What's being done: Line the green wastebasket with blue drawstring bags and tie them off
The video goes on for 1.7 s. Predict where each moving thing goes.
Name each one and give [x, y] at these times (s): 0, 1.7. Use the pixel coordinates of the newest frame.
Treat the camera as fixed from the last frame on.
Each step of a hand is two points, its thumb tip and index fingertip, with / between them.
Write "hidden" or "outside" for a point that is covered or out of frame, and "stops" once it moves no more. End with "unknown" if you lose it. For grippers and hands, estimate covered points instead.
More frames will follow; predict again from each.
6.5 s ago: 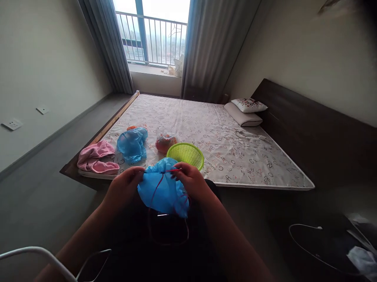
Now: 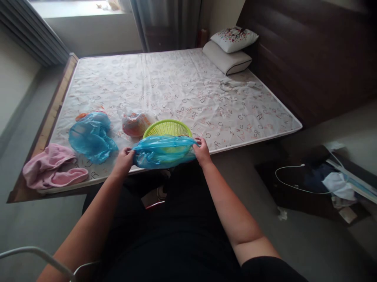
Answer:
blue drawstring bag: [164, 152] [156, 159]
green plastic wastebasket: [168, 136] [163, 155]
left hand: [138, 151]/[135, 149] [133, 143]/[138, 145]
right hand: [192, 144]/[194, 138] [184, 135]/[182, 131]

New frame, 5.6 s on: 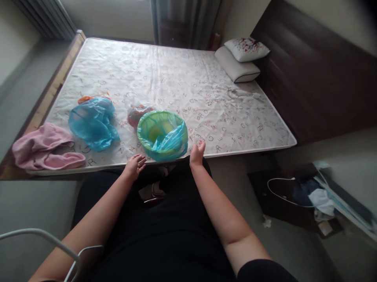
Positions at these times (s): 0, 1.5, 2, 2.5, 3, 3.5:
left hand: [144, 155]/[140, 155] [147, 153]/[148, 152] [149, 153]/[150, 153] [144, 150]/[147, 153] [140, 152]/[141, 151] [137, 163]/[138, 163]

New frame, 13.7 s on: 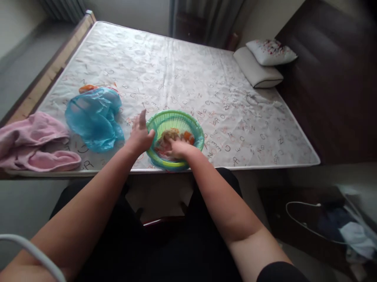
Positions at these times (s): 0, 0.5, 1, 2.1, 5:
left hand: [154, 133]/[147, 110] [156, 132]/[152, 114] [146, 125]/[143, 122] [150, 122]/[152, 127] unknown

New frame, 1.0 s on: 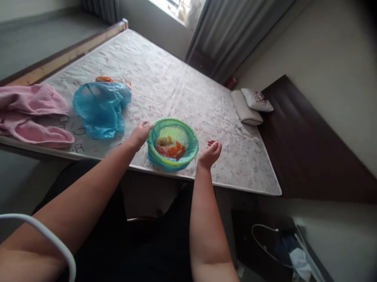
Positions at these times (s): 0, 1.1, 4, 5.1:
left hand: [154, 126]/[151, 123] [157, 125]/[157, 129] unknown
right hand: [217, 142]/[208, 139] [196, 131]/[191, 136] stops

